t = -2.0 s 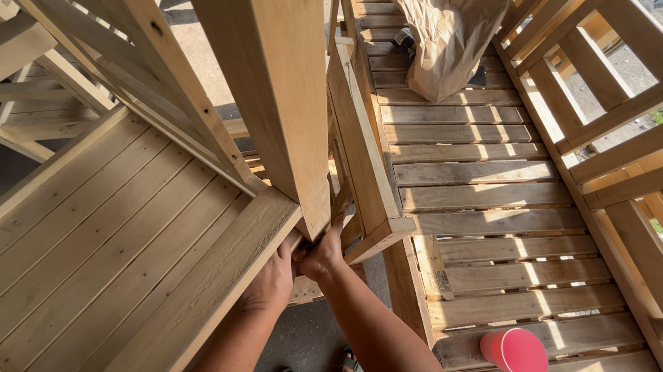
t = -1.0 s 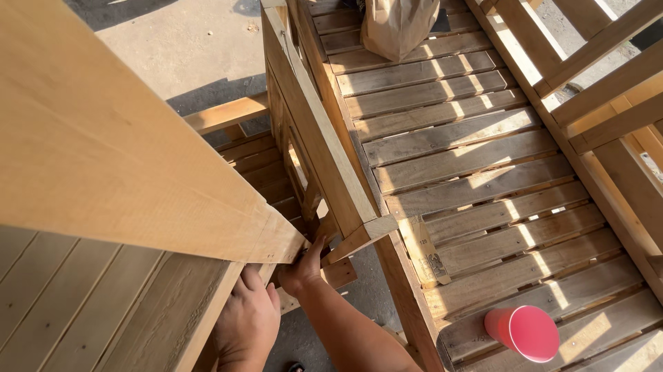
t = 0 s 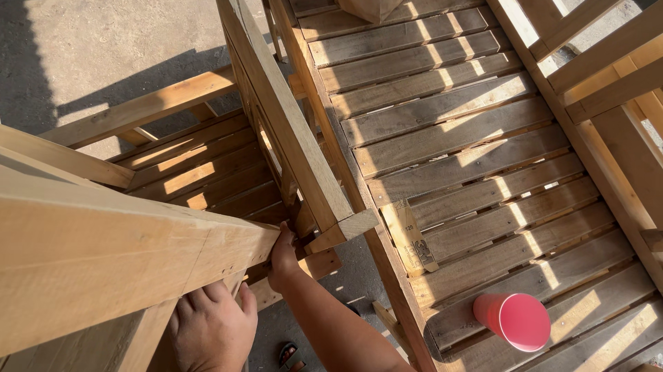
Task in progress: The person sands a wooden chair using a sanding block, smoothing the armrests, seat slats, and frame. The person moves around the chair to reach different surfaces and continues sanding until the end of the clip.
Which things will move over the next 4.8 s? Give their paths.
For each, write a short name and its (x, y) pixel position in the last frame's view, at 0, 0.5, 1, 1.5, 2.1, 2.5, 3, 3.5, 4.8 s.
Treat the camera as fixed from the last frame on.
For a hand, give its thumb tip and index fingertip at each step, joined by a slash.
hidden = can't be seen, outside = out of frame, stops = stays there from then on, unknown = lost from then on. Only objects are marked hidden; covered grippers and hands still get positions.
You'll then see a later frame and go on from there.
left hand: (241, 288)/(204, 284) (240, 289)/(195, 282) (260, 305)/(236, 290) (278, 274)/(258, 252) (270, 282)/(259, 252) (271, 281)/(260, 249) (276, 280)/(257, 248) (276, 284)/(264, 255) (275, 281)/(262, 260)
right hand: (287, 220)/(273, 230) (291, 221)/(287, 222) (290, 225)/(283, 219) (289, 228)/(285, 216) (291, 232)/(287, 223) (293, 221)/(287, 217) (297, 231)/(289, 223) (296, 227)/(285, 224) (284, 241)/(280, 227)

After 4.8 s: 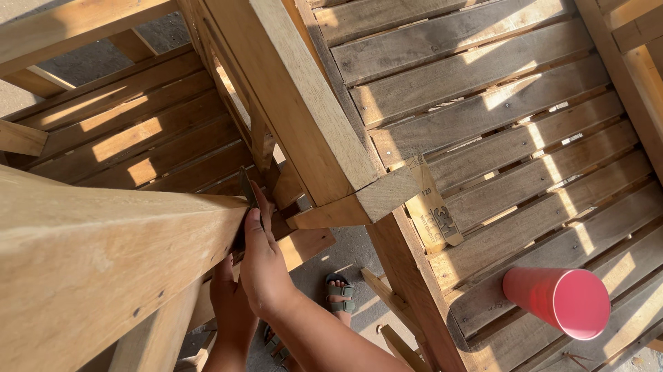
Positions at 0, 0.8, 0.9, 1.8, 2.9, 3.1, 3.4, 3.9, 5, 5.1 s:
dark folded sandpaper: (249, 196) (257, 220) (261, 215) (242, 183) (212, 113) (206, 236) (154, 194) (156, 157) (123, 371) outside
left hand: (253, 261)/(234, 236) (243, 267)/(231, 236) (243, 271)/(231, 242) (168, 355)/(152, 302) (183, 276)/(111, 251) (180, 287)/(112, 246) (200, 352)/(150, 318) outside/(156, 339) outside outside
right hand: (260, 214)/(254, 195) (275, 188)/(249, 199) (273, 181)/(246, 193) (235, 204)/(209, 202) (196, 146)/(229, 86) (227, 226)/(201, 195) (147, 145)/(118, 157) (161, 154)/(130, 150) outside outside

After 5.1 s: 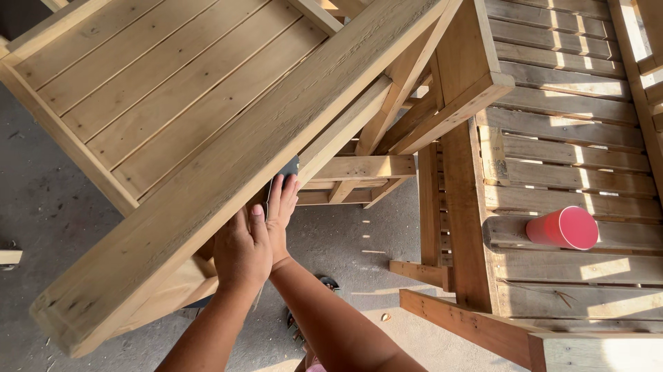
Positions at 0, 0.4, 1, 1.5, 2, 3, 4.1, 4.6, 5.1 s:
dark folded sandpaper: (287, 173) (316, 162) (297, 193) (342, 167) (326, 165) (260, 240) (234, 264) (233, 266) (256, 253)
left hand: (260, 208)/(246, 190) (263, 207)/(254, 213) (259, 208)/(249, 201) (266, 217)/(246, 208) (267, 216)/(250, 215) (202, 350)/(216, 320) (195, 268)/(214, 255) (193, 277)/(214, 264) (169, 302)/(188, 282)
right hand: (256, 204)/(282, 173) (298, 178)/(301, 171) (287, 196)/(274, 191) (334, 183)/(355, 161) (312, 177)/(327, 163) (268, 227)/(261, 216) (242, 278)/(236, 266) (244, 279)/(236, 269) (260, 256)/(255, 258)

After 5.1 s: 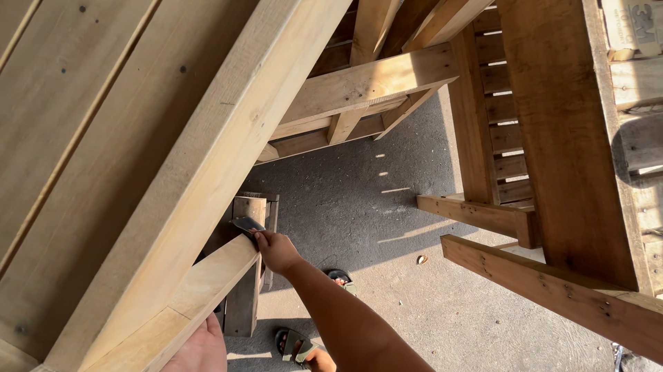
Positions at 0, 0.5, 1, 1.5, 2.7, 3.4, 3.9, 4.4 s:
dark folded sandpaper: (248, 227) (230, 247) (218, 254) (222, 285) (254, 232) (258, 269) (210, 287) (140, 314)
left hand: (141, 328)/(164, 291) (146, 310)/(173, 274) (166, 288)/(182, 268) (200, 253)/(213, 239) (166, 275)/(148, 218) (171, 286)/(156, 263) (169, 281)/(195, 239) (0, 211)/outside
right hand: (253, 231)/(249, 233) (240, 248)/(231, 244) (222, 259)/(219, 251) (228, 258)/(221, 234) (238, 270)/(258, 235) (240, 287)/(229, 247) (276, 266)/(278, 232) (109, 328)/(135, 298)

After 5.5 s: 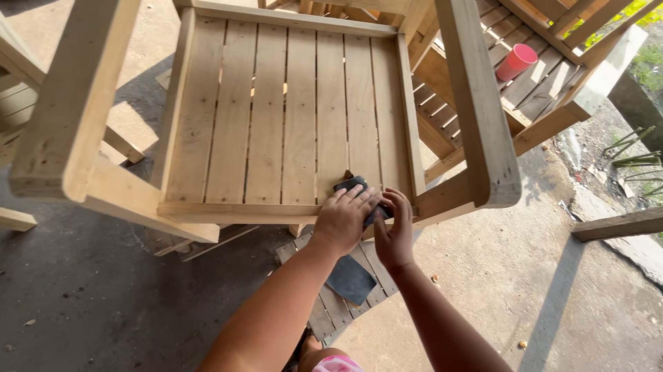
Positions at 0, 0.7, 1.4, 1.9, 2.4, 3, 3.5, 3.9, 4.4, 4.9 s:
dark folded sandpaper: (360, 196) (426, 179) (415, 197) (419, 197) (355, 177) (291, 160) (207, 90) (203, 51) (191, 133) (202, 62)
left hand: (367, 211)/(375, 192) (436, 176)/(442, 192) (424, 200)/(442, 211) (421, 197)/(431, 216) (350, 205)/(372, 191) (305, 185)/(313, 167) (229, 97)/(213, 71) (223, 60)/(216, 42) (211, 138)/(194, 119) (217, 70)/(205, 46)
right hand: (379, 212)/(385, 193) (433, 224)/(466, 210) (426, 236)/(464, 225) (439, 237)/(463, 227) (363, 232)/(386, 204) (356, 176)/(379, 152) (321, 128)/(348, 106) stops

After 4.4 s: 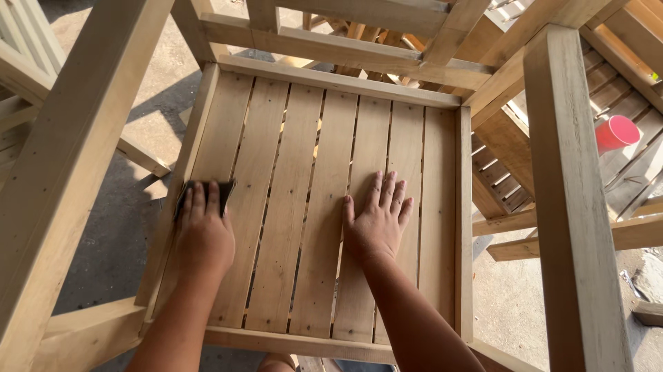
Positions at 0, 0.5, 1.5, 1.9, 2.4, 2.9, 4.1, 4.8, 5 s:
dark folded sandpaper: (205, 196) (229, 111) (208, 189) (172, 233) (218, 82) (185, 159) (206, 232) (199, 274) (213, 217)
left hand: (226, 204)/(211, 178) (243, 121)/(234, 92) (222, 205)/(213, 174) (201, 251)/(181, 216) (231, 90)/(219, 74) (204, 176)/(195, 150) (221, 246)/(201, 223) (225, 286)/(209, 263) (237, 232)/(219, 214)

